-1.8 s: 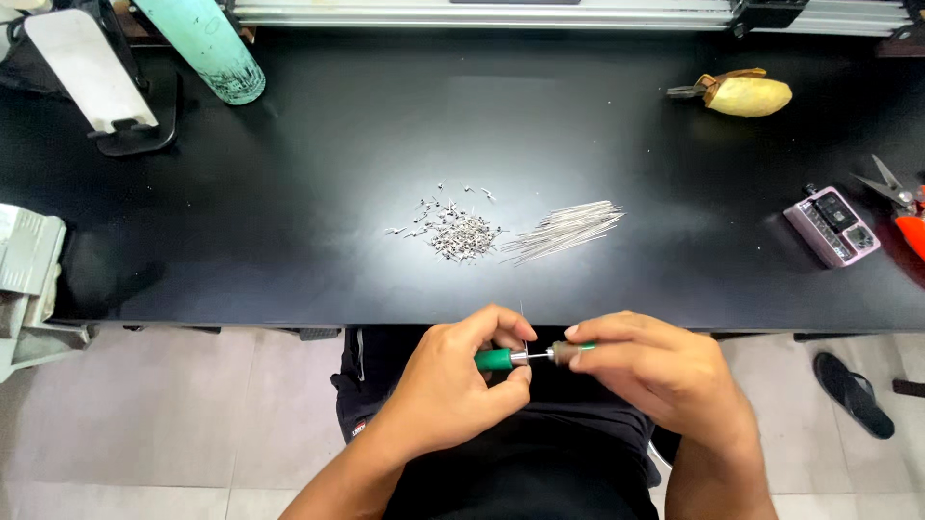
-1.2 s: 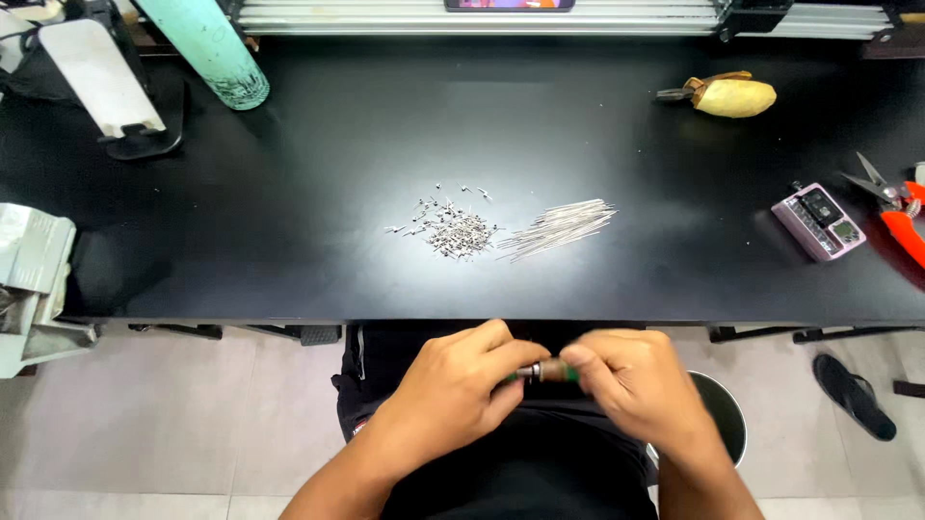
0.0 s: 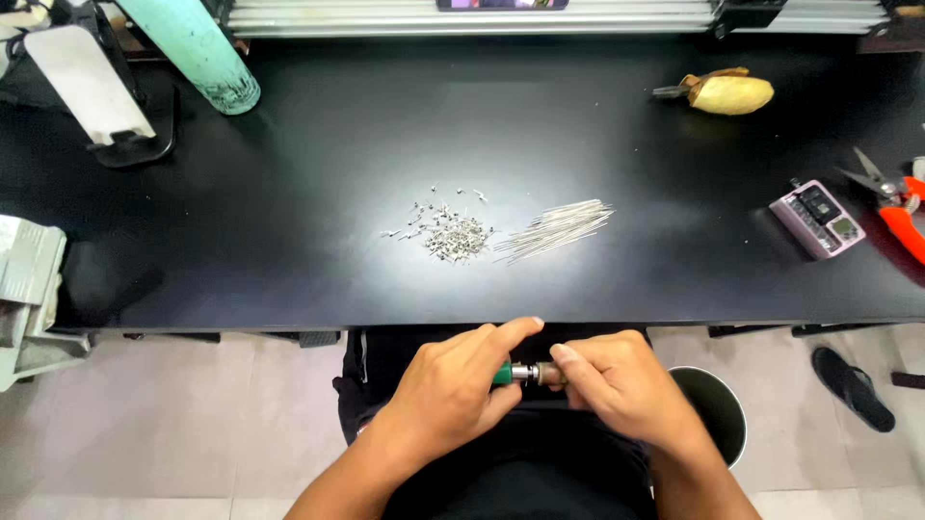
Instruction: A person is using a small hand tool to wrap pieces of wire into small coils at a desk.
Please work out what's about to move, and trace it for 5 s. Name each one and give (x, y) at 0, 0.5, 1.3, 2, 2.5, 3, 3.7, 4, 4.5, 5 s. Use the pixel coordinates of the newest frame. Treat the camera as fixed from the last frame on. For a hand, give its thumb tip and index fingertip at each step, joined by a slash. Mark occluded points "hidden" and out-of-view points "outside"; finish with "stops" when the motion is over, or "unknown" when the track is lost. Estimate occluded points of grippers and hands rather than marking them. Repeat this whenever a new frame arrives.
green-handled coiling tool with thin metal rod: (509, 373) (415, 272) (446, 329) (513, 372) (509, 363) (508, 374) (508, 378) (513, 383) (507, 379) (500, 349)
green winding tool with brown metal head: (551, 374) (619, 206) hidden hidden (583, 331) (555, 373) (553, 375) (549, 383) (550, 377) (628, 313)
thin silver wire piece: hidden hidden hidden (559, 359) (535, 327) (536, 344) (531, 360) (528, 395) (531, 376) (522, 344)
left hand: (509, 376)/(533, 328) (454, 272)/(433, 222) (479, 321)/(472, 284) (539, 380)/(556, 350) (528, 379)/(542, 351) (526, 383)/(538, 357) (515, 383)/(538, 349) (511, 384)/(529, 372) (516, 385)/(541, 368) (519, 377)/(525, 290)
right hand: (559, 349)/(563, 394) (610, 213)/(595, 190) (594, 246)/(592, 250) (591, 323)/(581, 331) (595, 342)/(561, 299) (592, 383)/(573, 395) (555, 392)/(548, 368) (557, 414)/(542, 378) (557, 392)/(542, 377) (618, 330)/(601, 301)

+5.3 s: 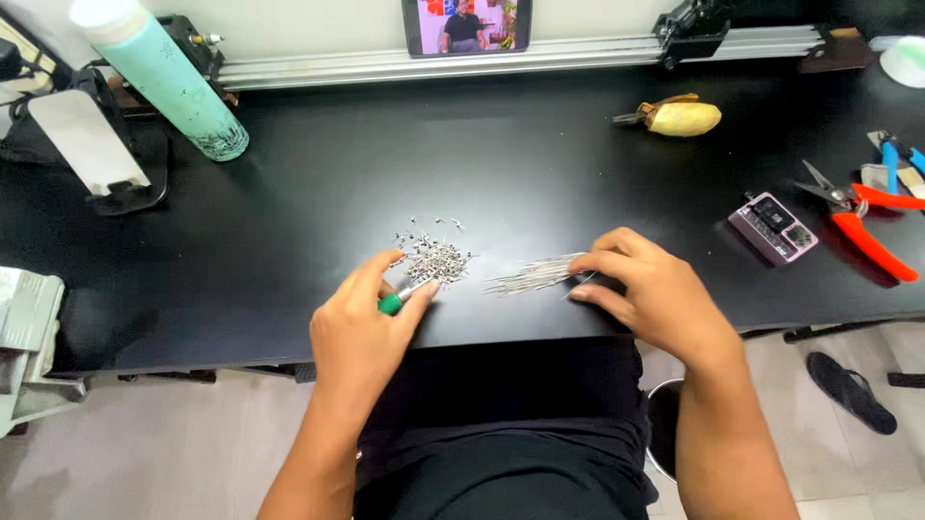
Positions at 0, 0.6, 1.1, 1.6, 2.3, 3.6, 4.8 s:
green-handled coiling tool with thin metal rod: (395, 302) (495, 393) (485, 390) (484, 394) (490, 389) (478, 366) (495, 386)
green winding tool with brown metal head: (589, 330) (575, 337) (564, 343) (528, 390) (527, 387) (587, 334) hidden
thin silver wire piece: (564, 314) (539, 378) (509, 365) (508, 362) (509, 408) (502, 359) hidden
left hand: (434, 291)/(407, 263) (516, 397)/(529, 371) (506, 404)/(520, 381) (501, 402)/(511, 371) (497, 396)/(517, 373) (498, 387)/(496, 306) (517, 387)/(529, 369)
right hand: (579, 292)/(574, 272) (558, 344)/(555, 349) (569, 358)/(539, 326) (556, 390)/(541, 404) (536, 399)/(524, 387) (577, 353)/(564, 322) (572, 314)/(566, 324)

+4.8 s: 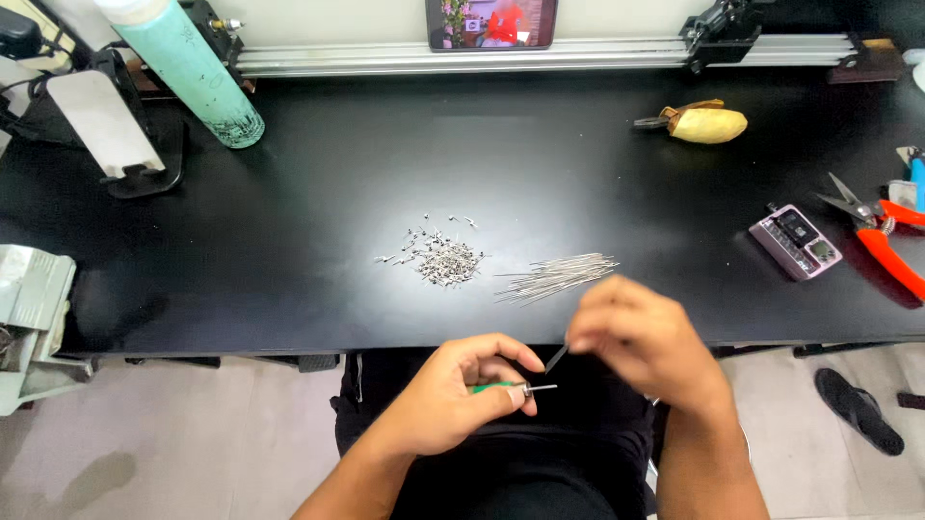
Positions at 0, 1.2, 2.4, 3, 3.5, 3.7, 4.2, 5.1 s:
green-handled coiling tool with thin metal rod: (502, 389) (493, 393) (496, 395) (499, 397) (420, 302) (402, 290) (402, 298) (501, 380)
thin silver wire piece: (555, 360) (524, 368) (519, 408) (521, 395) hidden hidden hidden hidden
left hand: (524, 392)/(537, 373) (511, 403)/(527, 387) (506, 399)/(528, 384) (500, 402)/(522, 355) (456, 308)/(446, 263) (441, 282)/(421, 251) (434, 289)/(422, 265) (524, 397)/(545, 357)
right hand: (583, 320)/(577, 329) (561, 407)/(550, 412) (543, 409)/(531, 396) (552, 376)/(564, 424) (610, 288)/(599, 262) (578, 279)/(577, 266) (593, 260)/(590, 266) (563, 325)/(565, 336)

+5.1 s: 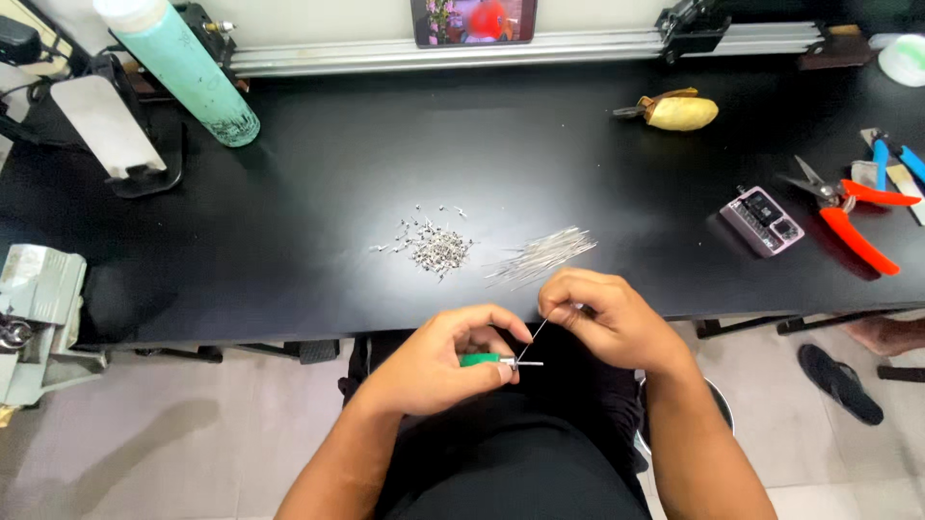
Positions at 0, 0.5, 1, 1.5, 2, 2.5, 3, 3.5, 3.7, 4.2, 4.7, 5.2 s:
green-handled coiling tool with thin metal rod: (488, 360) (485, 360) (475, 368) (492, 378) (487, 373) (476, 377) (472, 353) (397, 304) (437, 337) (473, 361) (481, 376) (477, 362)
green winding tool with brown metal head: hidden (573, 325) (525, 365) (524, 378) (510, 369) (512, 372) (571, 322) hidden hidden hidden hidden (531, 356)
thin silver wire piece: (533, 337) (515, 329) (499, 340) (499, 353) (492, 383) (497, 381) (494, 346) hidden hidden hidden hidden hidden
thin silver wire piece: hidden hidden hidden hidden hidden hidden hidden hidden hidden hidden (523, 349) (493, 324)
left hand: (509, 374)/(529, 338) (503, 374)/(521, 351) (493, 377)/(504, 345) (484, 384)/(509, 365) (482, 374)/(493, 362) (479, 381)/(501, 369) (488, 376)/(491, 299) (438, 291)/(421, 269) (469, 330)/(468, 312) (502, 359)/(509, 344) (508, 386)/(522, 368) (495, 371)/(497, 344)
right hand: (545, 308)/(548, 319) (575, 336)/(542, 299) (543, 372)/(532, 370) (541, 349)/(552, 400) (527, 362)/(515, 349) (518, 389)/(508, 374) (565, 340)/(551, 316) (557, 263)/(561, 260) (568, 255)/(568, 251) (573, 267)/(570, 278) (548, 324)/(541, 336) (538, 371)/(537, 356)

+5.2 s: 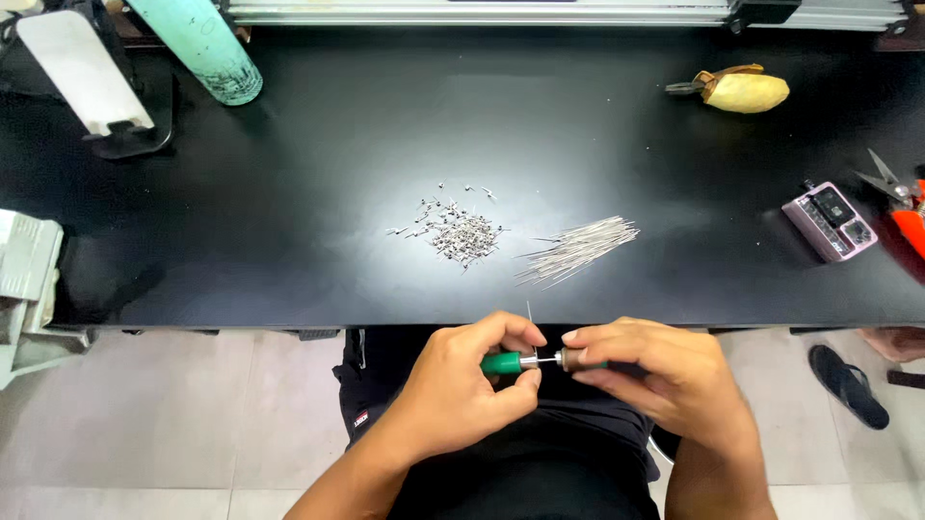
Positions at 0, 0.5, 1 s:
green-handled coiling tool with thin metal rod: (510, 363) (522, 377) (527, 374)
green winding tool with brown metal head: (574, 360) (566, 378) (556, 372)
thin silver wire piece: (530, 321) (543, 353) (540, 372)
left hand: (531, 374)/(534, 344) (538, 397)/(534, 349) (513, 361)/(542, 350)
right hand: (582, 377)/(582, 361) (583, 346)/(597, 402) (573, 350)/(578, 395)

